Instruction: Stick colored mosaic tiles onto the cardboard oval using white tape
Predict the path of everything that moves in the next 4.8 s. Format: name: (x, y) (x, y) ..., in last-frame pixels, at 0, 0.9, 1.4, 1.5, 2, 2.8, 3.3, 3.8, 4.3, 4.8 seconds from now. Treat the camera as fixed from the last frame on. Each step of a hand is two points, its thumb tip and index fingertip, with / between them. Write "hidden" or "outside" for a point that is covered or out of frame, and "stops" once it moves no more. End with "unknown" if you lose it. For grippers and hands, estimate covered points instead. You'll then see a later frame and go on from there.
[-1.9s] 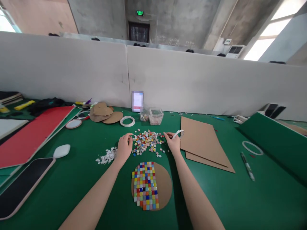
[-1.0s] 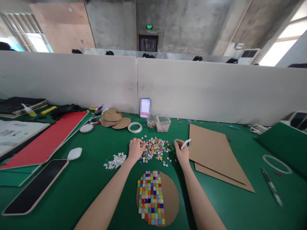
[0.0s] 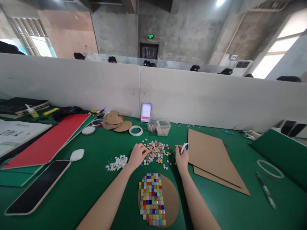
white tape roll: (184, 148) (184, 149) (185, 151) (185, 151) (185, 151) (157, 157) (160, 159) (161, 159) (164, 161) (166, 162)
small mosaic tile: hidden hidden hidden hidden hidden (152, 152) (156, 154) (157, 156) (159, 160) (159, 163)
left hand: (149, 151)/(148, 153) (149, 152)/(146, 157) (148, 152)/(147, 150) (149, 153)/(147, 152) (146, 145)/(144, 150) (152, 153)/(154, 147) (157, 157)/(156, 150) (151, 159)/(156, 154) (155, 166)/(160, 158) (156, 166)/(160, 158)
right hand: (177, 146)/(176, 147) (177, 146)/(175, 149) (177, 148)/(175, 151) (177, 148)/(175, 151) (177, 148)/(175, 150) (154, 155)/(152, 163) (158, 158)/(157, 175) (159, 161)/(158, 172) (160, 163)/(153, 163) (160, 166)/(154, 170)

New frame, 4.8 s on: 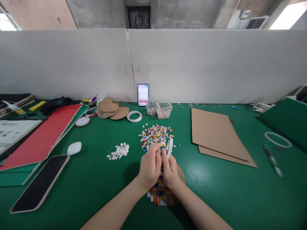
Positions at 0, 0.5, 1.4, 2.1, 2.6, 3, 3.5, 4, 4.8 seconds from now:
right hand: (163, 152)/(157, 157) (164, 150)/(156, 150) (163, 152)/(156, 153) (163, 152)/(157, 155) (163, 155)/(156, 160) (164, 154)/(157, 157) (162, 157)/(157, 158) (164, 151)/(156, 154) (162, 153)/(157, 159)

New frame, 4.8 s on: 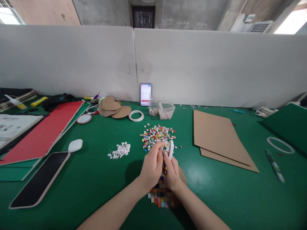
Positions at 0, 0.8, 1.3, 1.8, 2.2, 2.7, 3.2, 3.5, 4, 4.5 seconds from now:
left hand: (161, 151)/(166, 144) (161, 151)/(168, 147) (158, 148)/(164, 143) (157, 145)/(160, 141) (162, 147)/(166, 141) (155, 141)/(158, 132) (127, 137)/(130, 134) (127, 138)/(127, 132) (129, 137)/(130, 137) (132, 139)/(134, 135)

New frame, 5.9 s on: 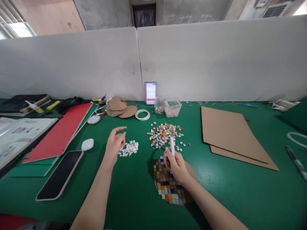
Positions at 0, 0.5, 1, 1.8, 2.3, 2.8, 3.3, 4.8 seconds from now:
left hand: (127, 132)/(125, 129) (128, 137)/(129, 132) (133, 142)/(135, 139) (131, 139)/(135, 137) (132, 141)/(134, 136) (132, 139)/(133, 137) (131, 137)/(134, 136) (153, 144)/(157, 144)
right hand: (166, 150)/(167, 162) (166, 150)/(167, 162) (166, 150)/(167, 162) (166, 150)/(167, 163) (165, 150)/(167, 163) (165, 150)/(167, 163) (165, 151)/(167, 163) (165, 147)/(162, 155)

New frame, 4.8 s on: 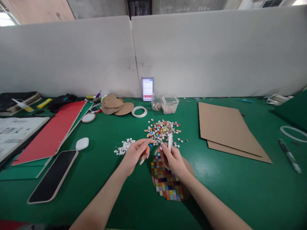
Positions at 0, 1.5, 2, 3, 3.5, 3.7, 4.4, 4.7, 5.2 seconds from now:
white tape roll: (170, 142) (163, 148) (153, 147) (152, 147) (152, 148) stops
left hand: (149, 142)/(154, 142) (147, 142)/(150, 133) (146, 143)/(151, 137) (144, 138)/(143, 143) (146, 138)/(149, 144) (146, 138)/(149, 144) (147, 139)/(148, 145) (148, 142)/(146, 142) (145, 137)/(140, 130)
right hand: (162, 144)/(159, 153) (155, 154)/(153, 167) (157, 156)/(152, 161) (160, 150)/(157, 159) (159, 150)/(156, 160) (159, 150)/(156, 160) (158, 151)/(156, 161) (156, 153)/(154, 161) (151, 157)/(152, 168)

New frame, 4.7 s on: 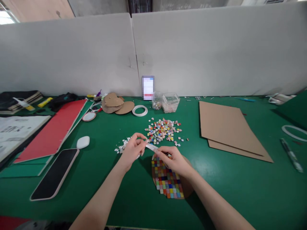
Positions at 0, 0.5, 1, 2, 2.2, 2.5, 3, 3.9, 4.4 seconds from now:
white tape roll: (153, 148) (151, 148) (153, 161) (174, 149) (177, 148) (180, 146) stops
left hand: (149, 140)/(146, 140) (145, 135)/(140, 128) (131, 126)/(128, 121) (168, 150)/(162, 145) (163, 150)/(163, 158) (168, 157)/(167, 160) (166, 156)/(166, 160) stops
right hand: (157, 152)/(154, 160) (151, 155)/(153, 167) (156, 170)/(157, 182) (167, 149)/(170, 161) (169, 146)/(173, 160) (170, 146)/(167, 150) (169, 145)/(169, 153) (170, 146)/(169, 155) (169, 146)/(168, 156)

